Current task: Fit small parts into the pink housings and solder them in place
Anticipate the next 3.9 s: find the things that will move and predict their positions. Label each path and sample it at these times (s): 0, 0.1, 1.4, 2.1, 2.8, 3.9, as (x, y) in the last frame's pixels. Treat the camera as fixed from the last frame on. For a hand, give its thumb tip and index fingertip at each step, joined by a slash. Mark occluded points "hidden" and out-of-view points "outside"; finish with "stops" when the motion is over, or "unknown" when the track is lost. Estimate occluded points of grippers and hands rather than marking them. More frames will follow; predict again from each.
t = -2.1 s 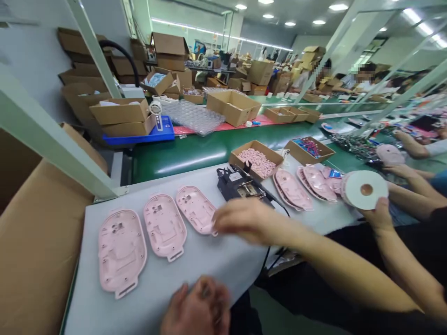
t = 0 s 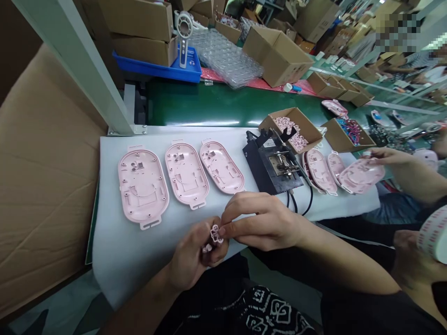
pink plastic housing: (221, 167) (221, 167) (221, 167) (220, 169) (227, 185) (235, 200)
left hand: (212, 222)/(218, 244) (219, 230)/(219, 245) (226, 239)/(217, 250) (227, 241)/(218, 252) (230, 204)/(233, 206) (221, 187)/(224, 186)
right hand: (235, 240)/(220, 240) (235, 241)/(220, 241) (211, 155)/(206, 155) (215, 156)/(211, 160) (220, 164)/(210, 151) (229, 178)/(227, 165)

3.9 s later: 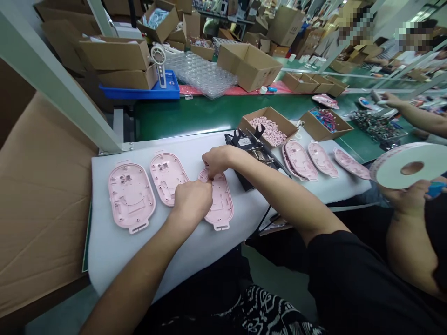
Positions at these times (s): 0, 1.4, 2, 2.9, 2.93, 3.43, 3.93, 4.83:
pink plastic housing: (217, 197) (215, 174) stops
handful of small pink plastic parts: hidden (173, 235) (176, 223) hidden hidden hidden hidden hidden
left hand: (202, 187)/(208, 186) (162, 212)/(184, 196) (175, 222)/(184, 217) (167, 193)/(168, 200) (167, 193)/(168, 199) (168, 190)/(176, 182) (168, 189)/(177, 179) unknown
right hand: (211, 179)/(210, 167) (183, 235)/(180, 230) (180, 221)/(174, 221) (175, 175)/(174, 179) (175, 175)/(174, 178) (176, 169)/(167, 164) (181, 170)/(169, 169) (121, 190)/(121, 190)

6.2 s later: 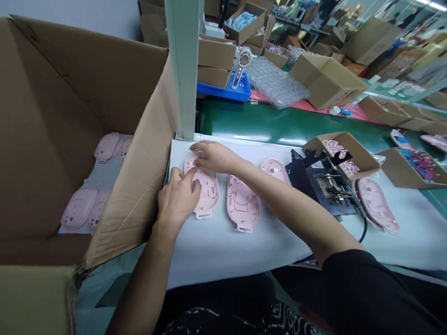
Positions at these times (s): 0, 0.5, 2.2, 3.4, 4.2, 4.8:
pink plastic housing: (276, 183) (276, 183) (275, 207) (275, 215) stops
black soldering iron: (344, 184) (344, 184) hidden (333, 222) (333, 225) (332, 226)
left hand: (195, 181)/(196, 170) (197, 181)/(196, 170) (281, 226)/(288, 228) (278, 231)/(281, 235) stops

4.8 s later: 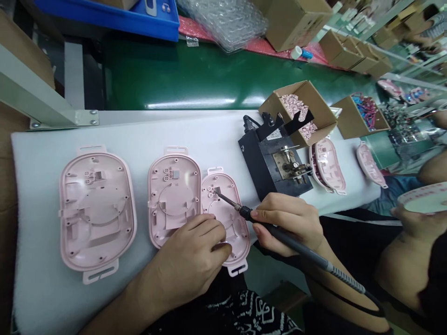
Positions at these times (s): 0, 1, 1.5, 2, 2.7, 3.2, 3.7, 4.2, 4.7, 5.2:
black soldering iron: (285, 237) (229, 229) (221, 220) (216, 224) (217, 225) (139, 248) (104, 238) (99, 240) (81, 250) (81, 249)
left hand: (225, 254)/(230, 254) (190, 251)/(180, 207) (189, 248)/(180, 208) (190, 247)/(181, 206) (188, 244)/(181, 207) (136, 252)/(120, 218) (122, 264)/(125, 229) (119, 264)/(125, 231) stops
right hand: (256, 224)/(252, 220) (205, 205)/(202, 199) (201, 201)/(195, 196) (199, 203)/(192, 199) (197, 203)/(193, 198) (128, 214)/(133, 210) (94, 219)/(105, 212) (91, 222)/(104, 214) (77, 228)/(95, 220) (76, 227)/(95, 218)

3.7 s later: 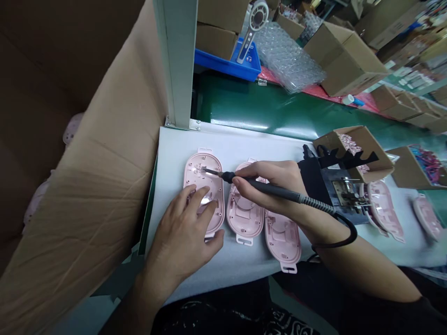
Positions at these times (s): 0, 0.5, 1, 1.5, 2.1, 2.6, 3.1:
pink plastic housing: (204, 193) (204, 193) (204, 193) (204, 193) (202, 194) (222, 186) (259, 193)
black soldering iron: (269, 189) (265, 189) (264, 190) (263, 190) (293, 193) (414, 199) (408, 187)
left hand: (216, 225)/(217, 202) (214, 224)/(217, 203) (214, 224)/(216, 203) (213, 224)/(216, 203) (214, 222)/(217, 203) (234, 220)/(240, 213) (269, 224)/(268, 204)
right hand: (236, 182)/(237, 180) (232, 183)/(234, 182) (231, 184)/(232, 183) (231, 182)/(232, 182) (253, 184)/(252, 181) (377, 184)/(378, 173) (334, 273)/(335, 243)

